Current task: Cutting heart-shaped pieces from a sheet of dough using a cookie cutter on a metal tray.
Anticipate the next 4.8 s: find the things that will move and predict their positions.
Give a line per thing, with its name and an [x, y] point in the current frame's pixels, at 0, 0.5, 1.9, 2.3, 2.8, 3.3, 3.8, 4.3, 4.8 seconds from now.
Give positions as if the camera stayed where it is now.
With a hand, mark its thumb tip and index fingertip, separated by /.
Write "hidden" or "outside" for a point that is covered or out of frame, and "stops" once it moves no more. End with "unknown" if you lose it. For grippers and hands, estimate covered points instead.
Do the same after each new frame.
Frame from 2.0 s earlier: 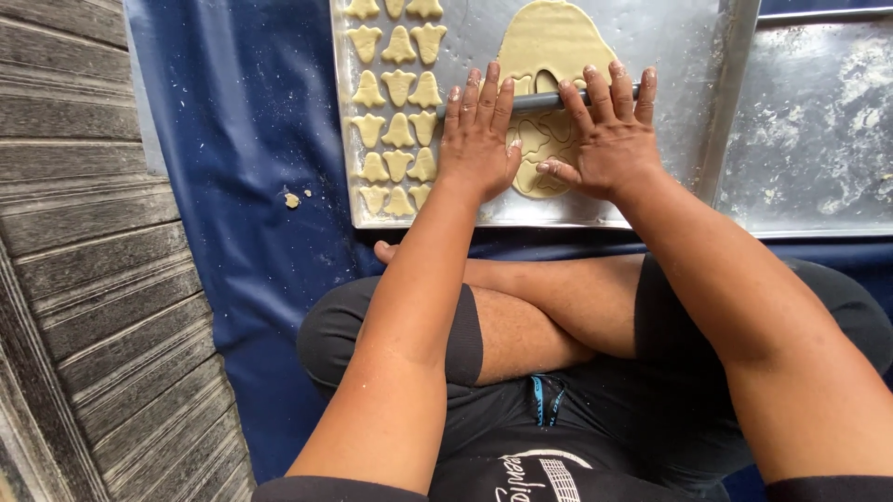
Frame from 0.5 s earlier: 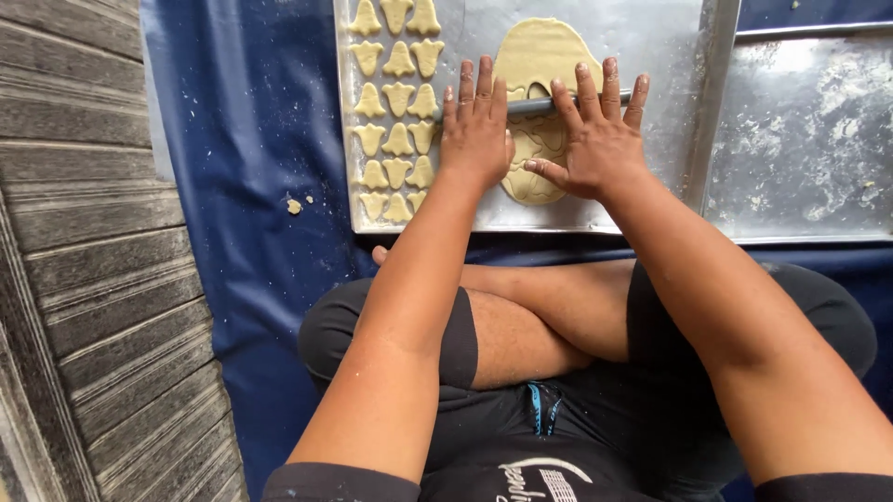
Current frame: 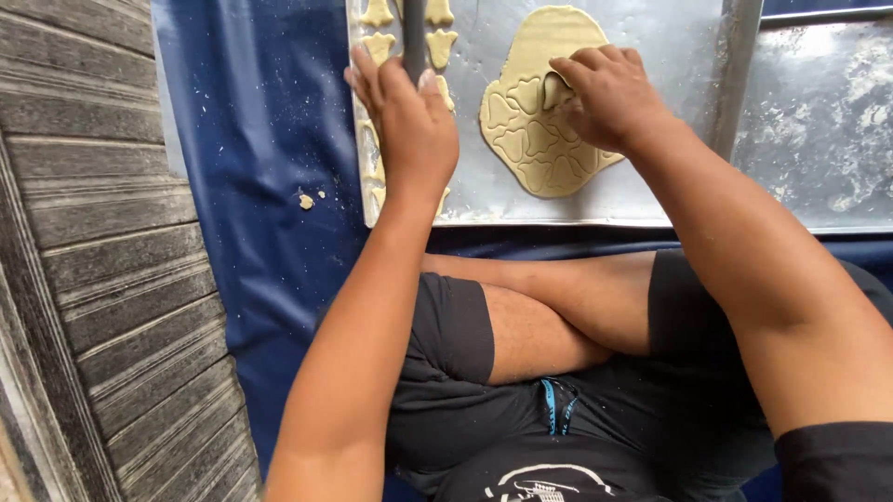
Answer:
gray rolling pin: [414, 28] [433, 26] outside [400, 6] [417, 15] [423, 21] [422, 26] [427, 30] [429, 36]
metal cookie cutter: [557, 91] [554, 90] [642, 66] [597, 81] [589, 71] [628, 57] [603, 77] stops
left hand: [428, 81]/[412, 65] [450, 68]/[442, 43] [441, 72]/[438, 49] [427, 76]/[424, 49] [438, 76]/[433, 48] [439, 72]/[440, 48] stops
right hand: [577, 105]/[555, 58] [569, 102]/[555, 71] [633, 84]/[650, 35] [597, 86]/[617, 45] [595, 87]/[586, 46] [628, 78]/[631, 35] [619, 101]/[617, 50] [610, 96]/[608, 77] [623, 95]/[615, 84]

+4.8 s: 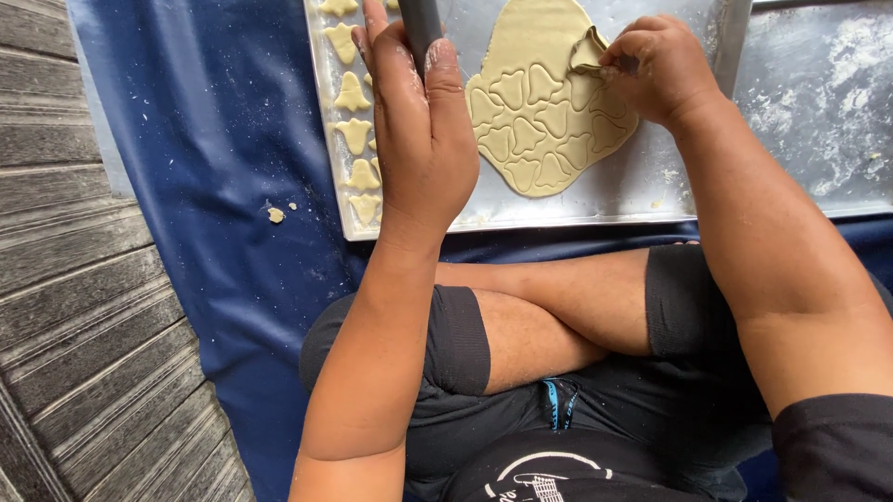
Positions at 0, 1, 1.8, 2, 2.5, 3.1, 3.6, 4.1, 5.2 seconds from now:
gray rolling pin: [421, 20] [424, 19] [424, 24] [422, 25] [422, 26] [428, 30] [422, 40] [427, 43] [429, 48]
left hand: [440, 57]/[442, 32] [444, 57]/[444, 30] [443, 59]/[443, 36] [442, 59]/[441, 37] [440, 59]/[439, 30] [448, 56]/[442, 23] [447, 47]/outside [453, 52]/[433, 1] [453, 52]/[442, 9]
right hand: [615, 74]/[608, 62] [649, 53]/[629, 25] [612, 75]/[592, 18] [611, 75]/[590, 23] [612, 74]/[594, 15] [603, 47]/[573, 53] [611, 45]/[613, 44] [611, 84]/[611, 39] [609, 79]/[621, 57]

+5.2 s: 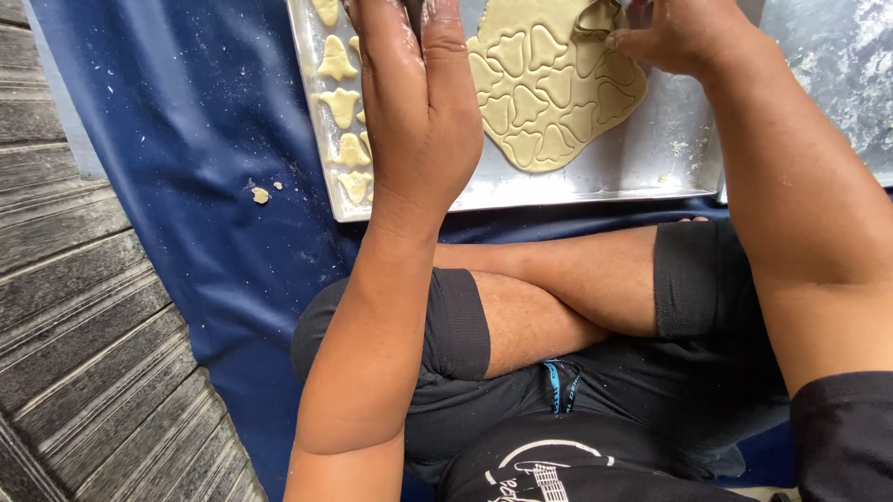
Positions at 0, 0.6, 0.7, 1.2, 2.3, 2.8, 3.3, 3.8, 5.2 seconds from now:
gray rolling pin: [413, 8] [414, 10] [412, 9] [413, 11] outside outside outside [582, 23] outside
left hand: [441, 13]/outside [444, 13]/outside [441, 17]/outside [442, 15]/outside [433, 3]/outside [416, 41]/outside [489, 62]/[480, 40] [532, 45]/[541, 9] outside

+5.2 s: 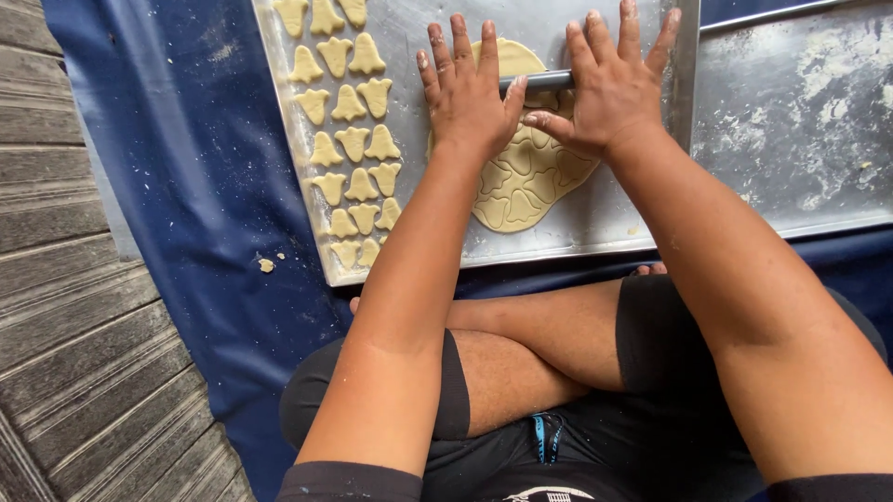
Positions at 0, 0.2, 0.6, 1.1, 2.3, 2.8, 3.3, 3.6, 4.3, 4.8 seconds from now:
gray rolling pin: [544, 81] [545, 80] [544, 86] [546, 96] [547, 100] [539, 82] [490, 50] [337, 137] [333, 149] [314, 147]
metal cookie cutter: [548, 95] [548, 95] [548, 95] [548, 95] [548, 95] [548, 95] [548, 95] [538, 107] [534, 85] [515, 102]
left hand: [521, 79]/[483, 22] [522, 76]/[489, 15] [521, 94]/[491, 33] [522, 120]/[498, 58] [520, 108]/[493, 53] [516, 92]/[477, 45] [467, 103]/[447, 101] [373, 201]/[372, 205] [363, 211]/[369, 186] [343, 207]/[354, 172]
right hand: [524, 115]/[577, 21] [524, 123]/[577, 18] [524, 141]/[578, 39] [541, 148]/[588, 64] [539, 156]/[575, 64] [522, 87]/[546, 5] [563, 88]/[566, 53] [554, 113]/[531, 100] [551, 95]/[526, 76] [534, 117]/[503, 79]

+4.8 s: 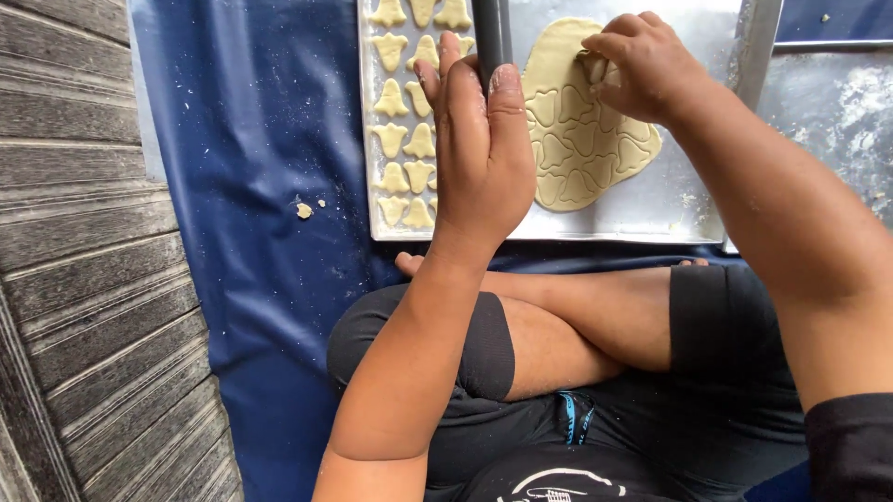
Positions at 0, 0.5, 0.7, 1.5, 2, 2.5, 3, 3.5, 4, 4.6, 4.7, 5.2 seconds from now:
gray rolling pin: [491, 25] [493, 28] [487, 27] [491, 28] [491, 25] [587, 63] [591, 66] [579, 64] [580, 50] [579, 65] [579, 72] [577, 78]
left hand: [509, 91]/[509, 68] [510, 90]/[511, 74] [504, 90]/[509, 71] [506, 88]/[513, 73] [508, 84]/[515, 70] [535, 99]/[525, 87] [550, 91]/[545, 60] [563, 77]/[537, 16] [560, 42]/outside [559, 65]/[538, 11] [558, 74]/[537, 20] [558, 91]/[540, 34]
right hand: [608, 90]/[587, 47] [610, 91]/[588, 45] [621, 83]/[613, 26] [596, 97]/[591, 40] [594, 77]/[598, 27] [631, 51]/[624, 3] [635, 63]/[625, 41] [611, 85]/[628, 18] [611, 53]/outside [612, 78]/[621, 22] [612, 93]/[621, 31] [608, 114]/[623, 47]

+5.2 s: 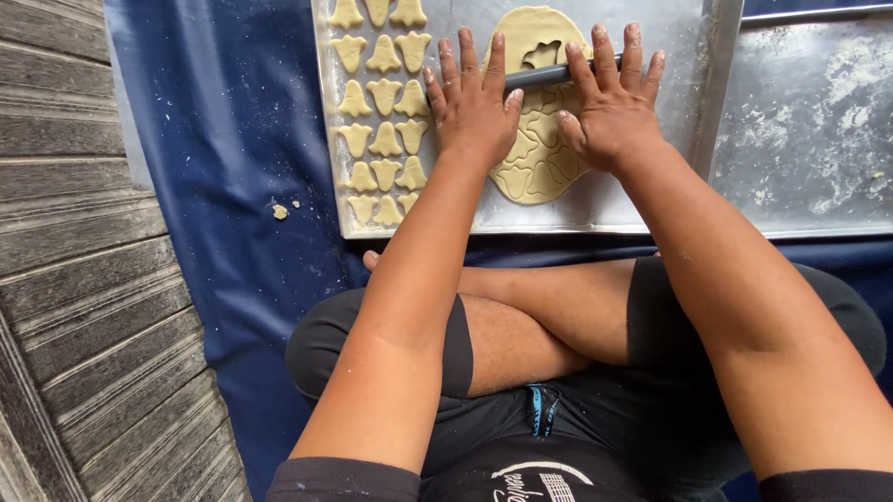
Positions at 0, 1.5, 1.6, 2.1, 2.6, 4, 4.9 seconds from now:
gray rolling pin: [533, 78] [528, 41] [484, 18] [359, 62] [345, 44] [333, 46] [336, 44]
metal cookie cutter: [541, 59] [541, 59] [541, 59] [540, 70] [624, 10] [556, 31] hidden
left hand: [516, 92]/[493, 36] [477, 76]/[466, 64] [450, 65]/[437, 58] [379, 104]/[386, 84] [359, 75]/[357, 30] [338, 69]/[355, 39] [347, 70]/[358, 40]
right hand: [564, 114]/[577, 45] [595, 61]/outside [572, 76]/[581, 21] [555, 79]/[542, 58] [626, 33]/outside [584, 43]/[567, 14] unknown

